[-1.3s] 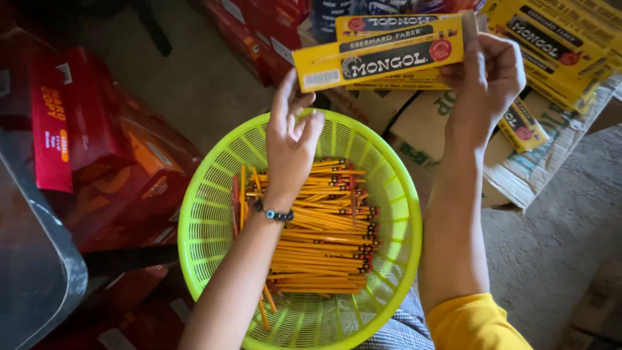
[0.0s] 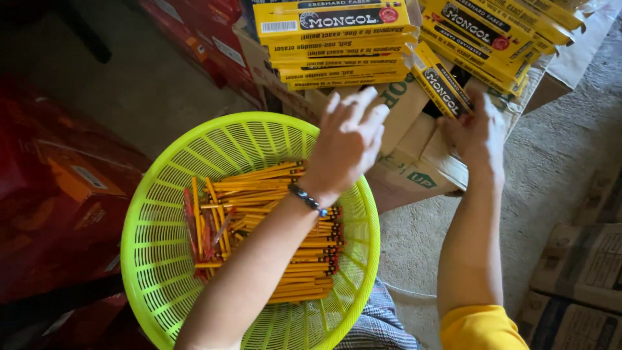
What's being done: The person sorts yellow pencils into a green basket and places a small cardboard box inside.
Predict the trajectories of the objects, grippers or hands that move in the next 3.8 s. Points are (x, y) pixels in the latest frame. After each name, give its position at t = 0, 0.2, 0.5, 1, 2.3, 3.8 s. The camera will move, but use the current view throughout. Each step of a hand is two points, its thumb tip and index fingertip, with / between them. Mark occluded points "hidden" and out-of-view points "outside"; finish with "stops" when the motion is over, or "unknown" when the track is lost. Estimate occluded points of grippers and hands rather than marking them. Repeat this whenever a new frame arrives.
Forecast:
yellow Mongol pencil box: (439, 86) (443, 92) (446, 159) (171, 122) (244, 171) (211, 162)
left hand: (379, 128)/(384, 104) (384, 139)/(383, 124) (372, 138)/(358, 103) (97, 116)/(103, 101) (215, 174)/(217, 171) (215, 162)/(200, 144)
right hand: (444, 120)/(470, 92) (451, 133)/(470, 110) (455, 205)/(480, 174) (242, 169)/(225, 108) (250, 171)/(248, 164) (230, 148)/(222, 138)

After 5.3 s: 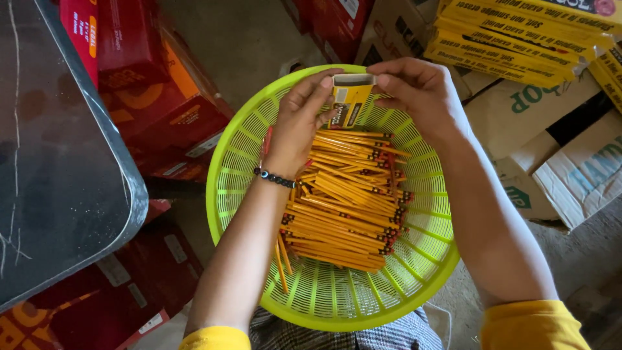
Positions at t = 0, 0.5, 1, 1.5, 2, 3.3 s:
yellow Mongol pencil box: (349, 99) (350, 98) (351, 98) (340, 111) stops
left hand: (327, 83)/(337, 72) (326, 84)/(331, 76) (327, 84)/(330, 74) (317, 83)/(317, 70) (299, 104)/(300, 97) (338, 165)/(336, 164)
right hand: (383, 78)/(375, 70) (382, 78)/(375, 70) (379, 78)/(374, 72) (383, 81)/(381, 76) (374, 145)/(368, 143) (370, 168)/(360, 155)

